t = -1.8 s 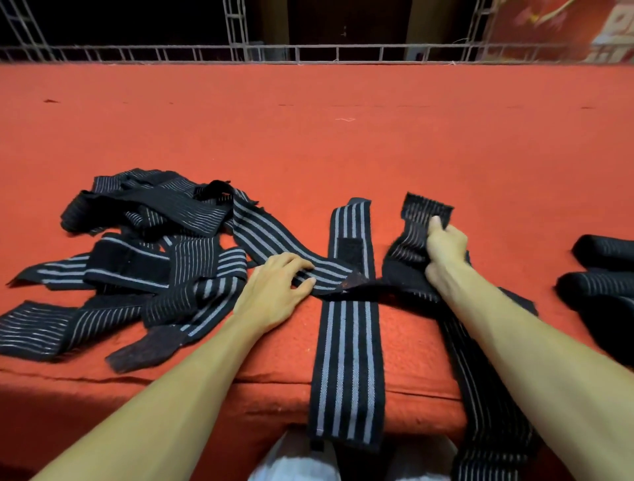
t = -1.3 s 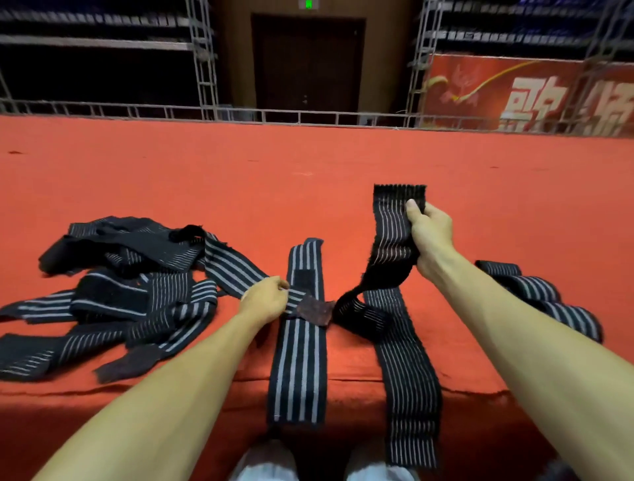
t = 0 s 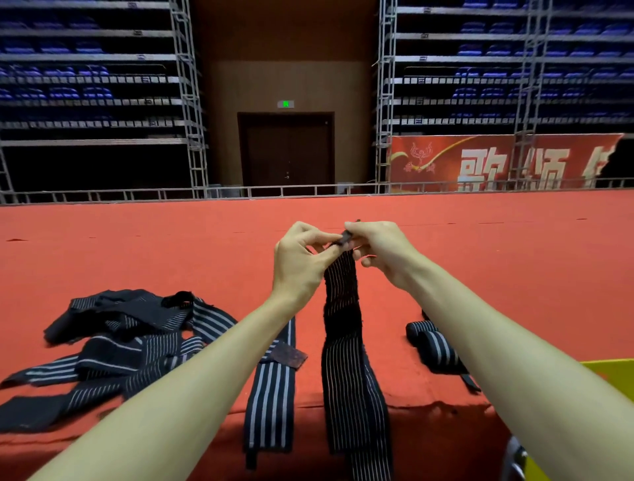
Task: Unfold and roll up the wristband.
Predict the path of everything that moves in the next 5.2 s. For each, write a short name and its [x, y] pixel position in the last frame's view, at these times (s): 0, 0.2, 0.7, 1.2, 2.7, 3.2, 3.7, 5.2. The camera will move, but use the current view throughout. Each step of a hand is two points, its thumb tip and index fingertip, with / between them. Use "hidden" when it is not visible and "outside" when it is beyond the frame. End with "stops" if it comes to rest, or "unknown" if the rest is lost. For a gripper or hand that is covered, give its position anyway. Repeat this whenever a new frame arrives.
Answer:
black thin-striped wristband: [344, 337] [337, 332] [348, 350] [329, 381] [360, 394] [361, 399] [369, 369] [323, 394]
black thin-striped wristband: [376, 407] [376, 407] [376, 407] [376, 407] [376, 407] [376, 407] [376, 407] [301, 435]
left hand: [348, 244]/[343, 236] [310, 233]/[321, 223] [339, 303]/[347, 301] [319, 345]/[318, 351] [343, 355]/[347, 353] [349, 355]/[343, 353] [365, 347]/[364, 345] [300, 322]/[300, 319]
right hand: [344, 225]/[341, 244] [353, 225]/[350, 231] [345, 211]/[346, 224] [336, 285]/[336, 280] [362, 329]/[359, 328] [352, 323]/[357, 323] [372, 288]/[379, 285] [317, 324]/[321, 321]

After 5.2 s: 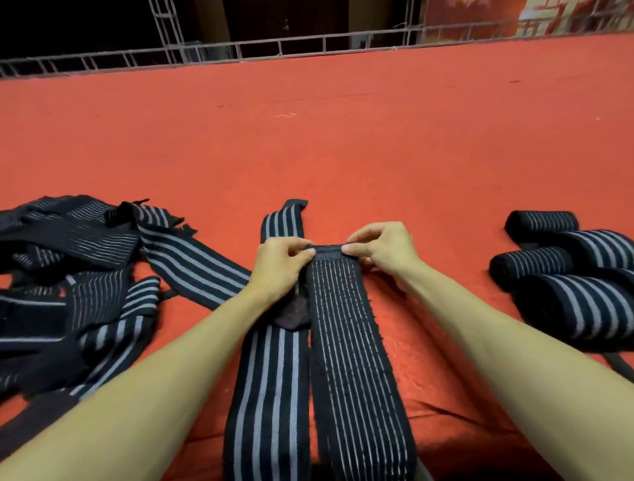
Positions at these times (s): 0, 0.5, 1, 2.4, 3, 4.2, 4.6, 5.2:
black thin-striped wristband: [352, 357] [354, 357] [355, 356] [398, 384] [368, 350] [366, 357] [369, 353] [368, 346]
black thin-striped wristband: [319, 382] [321, 385] [321, 383] [341, 405] [332, 382] [333, 393] stops
left hand: [313, 249]/[313, 242] [310, 248]/[312, 250] [312, 247]/[312, 248] [383, 163]/[399, 172] [339, 229]/[346, 224] [337, 255]/[346, 244] [334, 258]/[346, 250] [325, 239]/[342, 252]
right hand: [340, 251]/[347, 247] [339, 250]/[341, 246] [340, 248]/[338, 249] [448, 157]/[433, 168] [363, 229]/[361, 226] [355, 260]/[358, 251] [358, 240]/[352, 257] [352, 259]/[349, 247]

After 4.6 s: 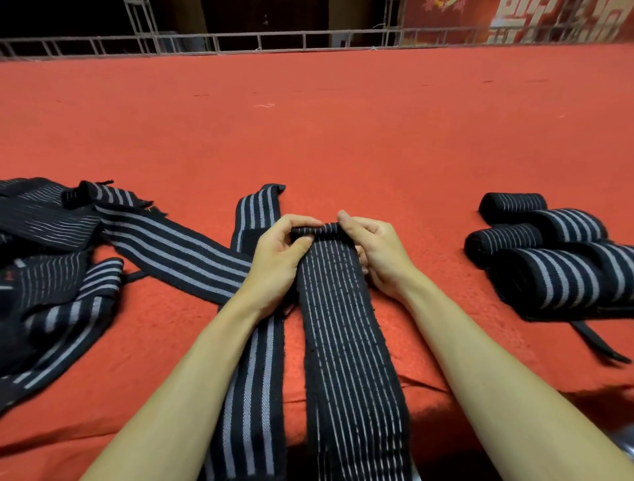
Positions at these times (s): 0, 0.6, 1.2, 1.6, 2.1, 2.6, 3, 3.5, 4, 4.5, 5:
black thin-striped wristband: [347, 332] [345, 325] [346, 321] [346, 322] [347, 306] [346, 305] [349, 300] [337, 290] [337, 284] [333, 279] [330, 267]
black thin-striped wristband: [312, 377] [312, 371] [312, 362] [311, 361] [312, 345] [313, 344] [316, 338] [307, 329] [306, 317] [301, 309] [321, 263]
left hand: [310, 236]/[323, 226] [301, 215]/[319, 230] [313, 231]/[309, 205] [317, 233]/[317, 208] [306, 209]/[317, 235] [317, 229]/[322, 220] [333, 226]/[322, 210] [321, 227]/[315, 221] [330, 245]/[330, 197] [317, 219]/[323, 216] [318, 246]/[320, 228]
right hand: [335, 217]/[329, 235] [329, 237]/[326, 223] [338, 214]/[324, 225] [328, 230]/[321, 228] [332, 238]/[335, 211] [339, 211]/[326, 226] [333, 241]/[332, 217] [332, 220]/[322, 220] [336, 216]/[335, 224] [349, 243]/[348, 227] [346, 203]/[329, 226]

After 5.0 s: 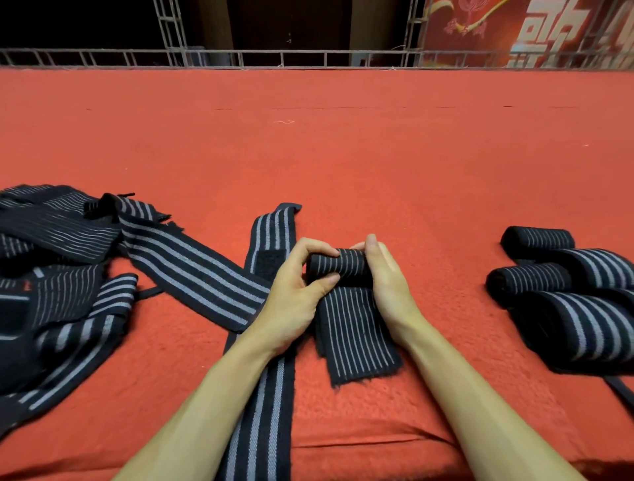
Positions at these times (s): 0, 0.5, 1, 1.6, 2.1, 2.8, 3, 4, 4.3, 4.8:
black thin-striped wristband: [346, 298] [347, 289] [340, 278] [345, 275] [338, 266] [407, 245] [435, 242] [501, 254] stops
black thin-striped wristband: [337, 293] [344, 284] [340, 276] [345, 275] [338, 266] [407, 245] [435, 242] [501, 254] stops
left hand: [335, 275]/[338, 257] [349, 258]/[339, 235] [341, 269]/[333, 248] [339, 260]/[347, 249] [331, 271]/[328, 243] [402, 257]/[390, 224] [434, 248]/[416, 227] [372, 259]/[388, 256] [207, 288]/[229, 280] [182, 302]/[190, 295]
right hand: [366, 232]/[347, 254] [357, 250]/[347, 250] [359, 245]/[340, 244] [354, 271]/[339, 242] [352, 272]/[339, 239] [433, 258]/[426, 228] [511, 225]/[494, 218] [464, 235]/[435, 227] [325, 277]/[307, 270] [243, 303]/[266, 284]

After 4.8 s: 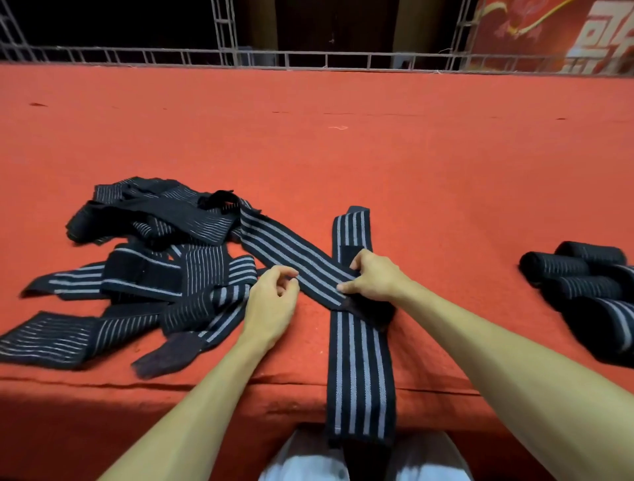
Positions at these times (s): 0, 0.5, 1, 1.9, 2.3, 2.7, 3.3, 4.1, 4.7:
black wristband with wide grey stripes: [292, 256] [329, 243] [457, 188] [456, 301] [413, 307] [412, 315] [427, 329] [427, 332] [411, 316]
black wristband with wide grey stripes: [359, 332] [359, 332] [359, 332] [359, 332] [359, 332] [359, 332] [365, 332] [385, 352] [361, 307]
left hand: [294, 281]/[300, 276] [321, 296]/[297, 239] [402, 237]/[404, 231] [460, 284]/[453, 295] [399, 270]/[389, 287] [393, 277]/[384, 266] [348, 365]/[322, 371] [369, 366]/[325, 376] [345, 236]/[346, 237]
right hand: [336, 286]/[353, 273] [393, 244]/[391, 238] [579, 118]/[599, 80] [481, 205]/[477, 211] [418, 213]/[414, 213] [420, 253]/[423, 239] [434, 359]/[462, 361] [450, 342]/[461, 350] [418, 231]/[422, 244]

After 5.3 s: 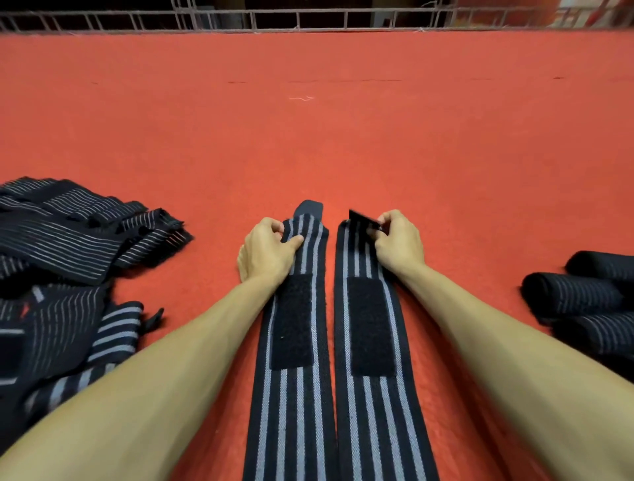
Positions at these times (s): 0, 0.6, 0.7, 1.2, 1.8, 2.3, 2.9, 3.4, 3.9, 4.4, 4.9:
black wristband with wide grey stripes: [374, 347] [368, 322] [358, 314] [329, 325] [345, 315] [342, 316] [359, 306] hidden [399, 391] [348, 363] [329, 369]
black wristband with wide grey stripes: [293, 347] [271, 356] [271, 356] [271, 356] [279, 332] [274, 336] hidden hidden hidden outside [320, 460]
left hand: [299, 231]/[284, 228] [293, 184]/[304, 196] [313, 185]/[319, 184] [287, 239]/[284, 242] [284, 227]/[286, 225] [284, 216]/[282, 225] [238, 10]/outside unknown
right hand: [374, 228]/[376, 223] [347, 192]/[343, 195] [339, 174]/[331, 177] [311, 230]/[316, 232] [312, 228]/[320, 229] [316, 217]/[317, 227] outside unknown

